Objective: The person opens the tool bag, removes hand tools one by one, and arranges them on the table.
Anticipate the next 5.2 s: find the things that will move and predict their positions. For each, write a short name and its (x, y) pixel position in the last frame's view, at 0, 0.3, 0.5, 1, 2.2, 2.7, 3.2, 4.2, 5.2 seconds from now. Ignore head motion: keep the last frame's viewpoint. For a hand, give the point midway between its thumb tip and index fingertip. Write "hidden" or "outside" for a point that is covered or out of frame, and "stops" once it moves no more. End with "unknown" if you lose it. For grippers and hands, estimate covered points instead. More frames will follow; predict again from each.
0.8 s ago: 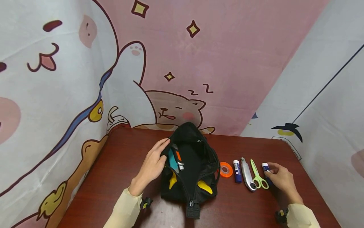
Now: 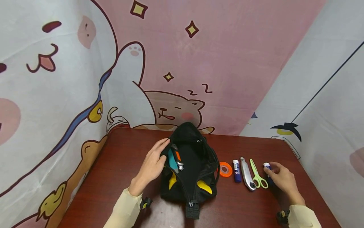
right hand: (274, 167) (276, 165) (278, 162) (265, 143) (202, 129) (187, 136) (182, 145) (181, 155) (183, 157)

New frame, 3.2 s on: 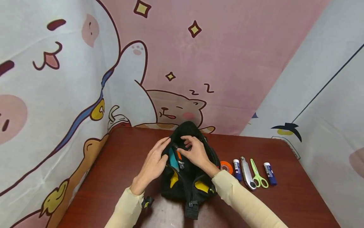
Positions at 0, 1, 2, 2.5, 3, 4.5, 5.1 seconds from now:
orange and black utility knife: (179, 156) (178, 155) (181, 155) (181, 155) (183, 157) (202, 146) (235, 154)
right hand: (183, 144) (182, 154) (184, 156) (184, 156) (185, 157) (205, 149) (238, 155)

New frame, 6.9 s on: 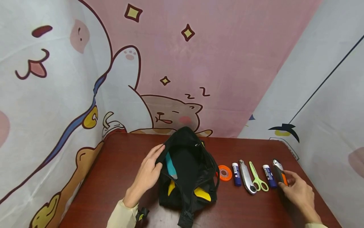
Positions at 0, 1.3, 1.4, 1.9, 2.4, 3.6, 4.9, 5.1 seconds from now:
right hand: (288, 178) (287, 179) (287, 178) (292, 174) (272, 155) (201, 137) (175, 156) (175, 159)

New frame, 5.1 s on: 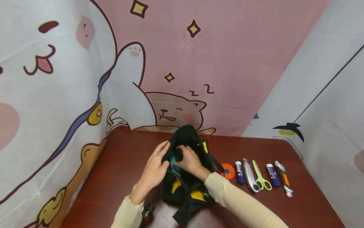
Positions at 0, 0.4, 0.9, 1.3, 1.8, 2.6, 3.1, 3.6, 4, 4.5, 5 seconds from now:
teal utility knife: (173, 164) (173, 162) (176, 160) (177, 159) (179, 156) (188, 152) (203, 153) (238, 154) (265, 163) (291, 168) (296, 175)
right hand: (178, 156) (176, 161) (180, 162) (182, 162) (184, 160) (192, 157) (208, 158) (243, 160) (271, 168) (296, 173) (304, 184)

